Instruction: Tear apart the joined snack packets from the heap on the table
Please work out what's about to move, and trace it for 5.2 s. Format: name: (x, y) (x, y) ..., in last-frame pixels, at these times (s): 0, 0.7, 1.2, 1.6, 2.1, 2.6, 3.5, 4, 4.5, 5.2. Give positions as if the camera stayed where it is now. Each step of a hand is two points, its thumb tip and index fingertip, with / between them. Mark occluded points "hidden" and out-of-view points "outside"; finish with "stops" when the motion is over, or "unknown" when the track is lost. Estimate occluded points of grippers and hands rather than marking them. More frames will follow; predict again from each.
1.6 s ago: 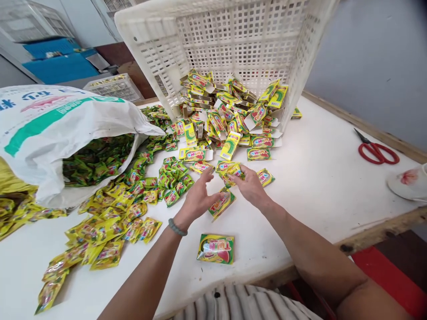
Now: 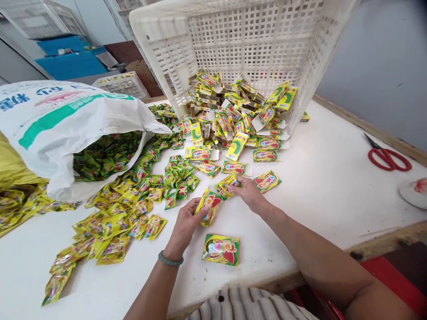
yellow-green Twins snack box: (209, 207) (210, 216) (207, 220) (207, 221) (205, 219) (204, 221) (200, 220) (205, 223) (202, 223) (223, 262)
pair of small snack packets: (228, 186) (220, 190) (217, 193) (216, 194) (214, 197) hidden hidden hidden hidden hidden
left hand: (212, 205)/(210, 202) (214, 209)/(215, 202) (212, 209)/(213, 203) (208, 207)/(208, 203) (210, 211)/(208, 202) (210, 208)/(207, 201) (203, 204)/(194, 196) (206, 208)/(199, 199) (203, 206)/(197, 200) (228, 263)/(235, 248)
right hand: (225, 186)/(224, 183) (215, 191)/(222, 191) (213, 193)/(222, 196) (212, 196)/(218, 196) (213, 197)/(216, 201) (208, 201)/(206, 212) (209, 202)/(205, 204) (208, 203)/(210, 207) (209, 208)/(199, 205) (257, 173)/(266, 166)

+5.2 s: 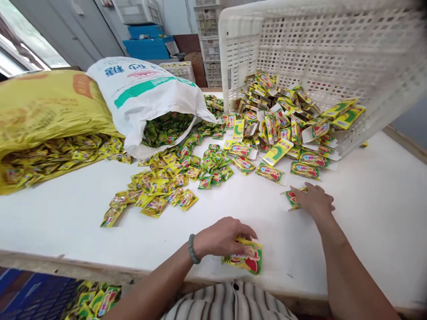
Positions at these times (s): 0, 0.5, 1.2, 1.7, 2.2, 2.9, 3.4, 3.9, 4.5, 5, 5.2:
yellow-green Twins snack box: (244, 253) (231, 267) stops
yellow-green Twins snack box: (295, 197) (206, 216) (206, 216) (206, 216) (222, 214) (210, 192) (213, 209) (213, 202) (211, 200) (211, 207) (209, 206)
pair of small snack packets: hidden hidden (218, 193) (220, 194) (238, 181) (237, 182) (233, 191) (221, 185) hidden hidden hidden
left hand: (253, 257)/(261, 246) (191, 200)/(184, 196) (215, 188)/(216, 192) (221, 197)/(216, 191) (225, 222)/(227, 199) (206, 187)/(206, 187) (221, 204)/(222, 200) (220, 196)/(219, 191) (213, 187)/(211, 178) (217, 192)/(215, 185) (215, 191)/(207, 185)
right hand: (292, 184)/(303, 180) (222, 193)/(210, 183) (221, 190)/(226, 188) (222, 189)/(224, 187) (235, 181)/(239, 178) (235, 181)/(238, 178) (228, 192)/(236, 194) (225, 188)/(223, 190) (218, 190)/(220, 181) (220, 191)/(218, 184) (218, 193)/(213, 191)

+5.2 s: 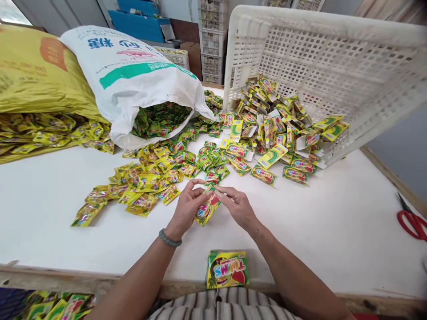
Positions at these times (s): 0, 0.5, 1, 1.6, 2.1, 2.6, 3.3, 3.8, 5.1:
yellow-green Twins snack box: (207, 206) (210, 206) (203, 206) (199, 211) (194, 242) stops
yellow-green Twins snack box: (240, 165) (240, 165) (240, 165) (240, 165) (240, 165) (240, 165) (240, 165) (240, 165) (203, 196)
small green snack packet: hidden hidden hidden hidden (207, 188) (218, 190) (216, 191) hidden (214, 173)
small yellow snack packet: hidden hidden (167, 194) (167, 194) (169, 191) (189, 188) (209, 197) hidden hidden
left hand: (215, 191)/(205, 184) (216, 194)/(210, 187) (209, 190)/(203, 185) (207, 192)/(200, 187) (177, 200)/(177, 191) (184, 186)/(188, 183) (212, 192)/(205, 180) (207, 183)/(204, 181) (201, 187)/(204, 186)
right hand: (218, 193)/(212, 191) (221, 192)/(218, 191) (216, 199)/(208, 192) (211, 198)/(205, 188) (206, 192)/(203, 183) (216, 192)/(215, 188) (213, 191)/(214, 188) unknown

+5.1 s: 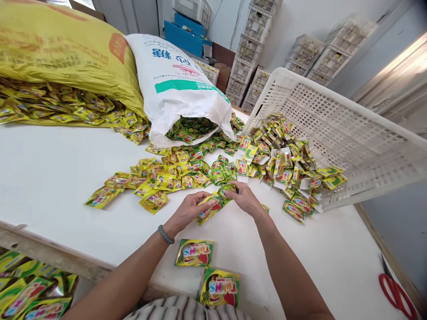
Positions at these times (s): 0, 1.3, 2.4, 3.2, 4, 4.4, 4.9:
yellow-green Twins snack box: (209, 209) (205, 211) (207, 212) (207, 216) (205, 219) (200, 254) (198, 255)
small green snack packet: hidden hidden hidden (224, 191) (224, 191) (224, 193) (225, 207)
left hand: (216, 202)/(216, 201) (212, 201)/(212, 197) (215, 202)/(214, 194) (213, 202)/(210, 195) (212, 202)/(209, 194) (196, 231)/(203, 216) (169, 199)/(173, 196)
right hand: (222, 191)/(222, 189) (217, 198)/(224, 191) (216, 202)/(216, 206) (217, 201)/(217, 201) (213, 208)/(211, 198) (221, 197)/(220, 189) (225, 205)/(224, 205)

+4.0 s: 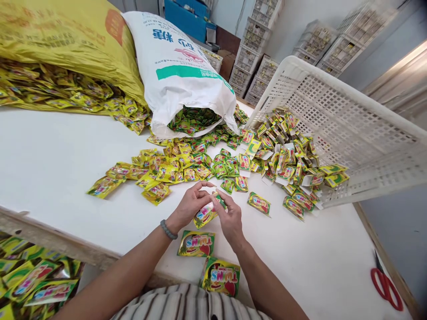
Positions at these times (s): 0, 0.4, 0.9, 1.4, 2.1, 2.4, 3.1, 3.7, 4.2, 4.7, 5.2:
yellow-green Twins snack box: (207, 212) (202, 245) (205, 242) stops
yellow-green Twins snack box: (259, 204) (259, 204) (259, 204) (259, 204) (259, 204) (248, 205) (223, 207) (225, 208) (222, 207) stops
small green snack packet: (228, 185) (227, 186) (228, 200) (236, 200) (228, 199) (257, 197) (249, 199) (246, 203) (238, 195) hidden hidden
small yellow snack packet: hidden hidden (166, 184) (223, 198) (221, 198) hidden hidden hidden hidden hidden hidden
left hand: (216, 195)/(212, 187) (199, 223)/(206, 208) (172, 190)/(176, 187) (227, 198)/(223, 191) (228, 199)/(219, 192) (229, 199)/(224, 189) (229, 206)/(228, 199) (231, 205)/(228, 200) (232, 206)/(229, 197) (231, 199)/(225, 191) (230, 201)/(229, 192)
right hand: (216, 201)/(214, 192) (224, 190)/(223, 182) (228, 198)/(226, 198) (234, 198)/(233, 197) (227, 197)/(228, 192) (251, 197)/(251, 195) (243, 199)/(242, 198) (240, 203)/(240, 202) (238, 198)/(236, 195) (233, 198)/(229, 194) (232, 200)/(229, 199)

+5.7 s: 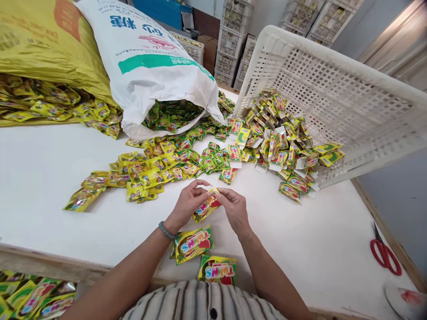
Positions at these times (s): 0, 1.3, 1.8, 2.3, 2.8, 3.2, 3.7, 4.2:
yellow-green Twins snack box: (207, 206) (188, 260) stops
yellow-green Twins snack box: (228, 175) (224, 178) (192, 193) (182, 193) (174, 200) (174, 198) (191, 202) (185, 205)
pair of small snack packets: hidden hidden hidden hidden hidden (208, 164) (212, 188) (208, 183)
left hand: (215, 193)/(209, 187) (204, 182)/(201, 189) (200, 185)/(199, 190) (186, 186)/(182, 187) (180, 190)/(177, 193) (183, 185)/(178, 189) (197, 190)/(196, 193) (196, 189)/(196, 191)
right hand: (217, 194)/(214, 189) (220, 190)/(218, 184) (196, 199)/(194, 201) (210, 166)/(208, 167) (191, 162)/(202, 165) (206, 167)/(210, 164) (213, 188)/(211, 180) (210, 180)/(211, 174)

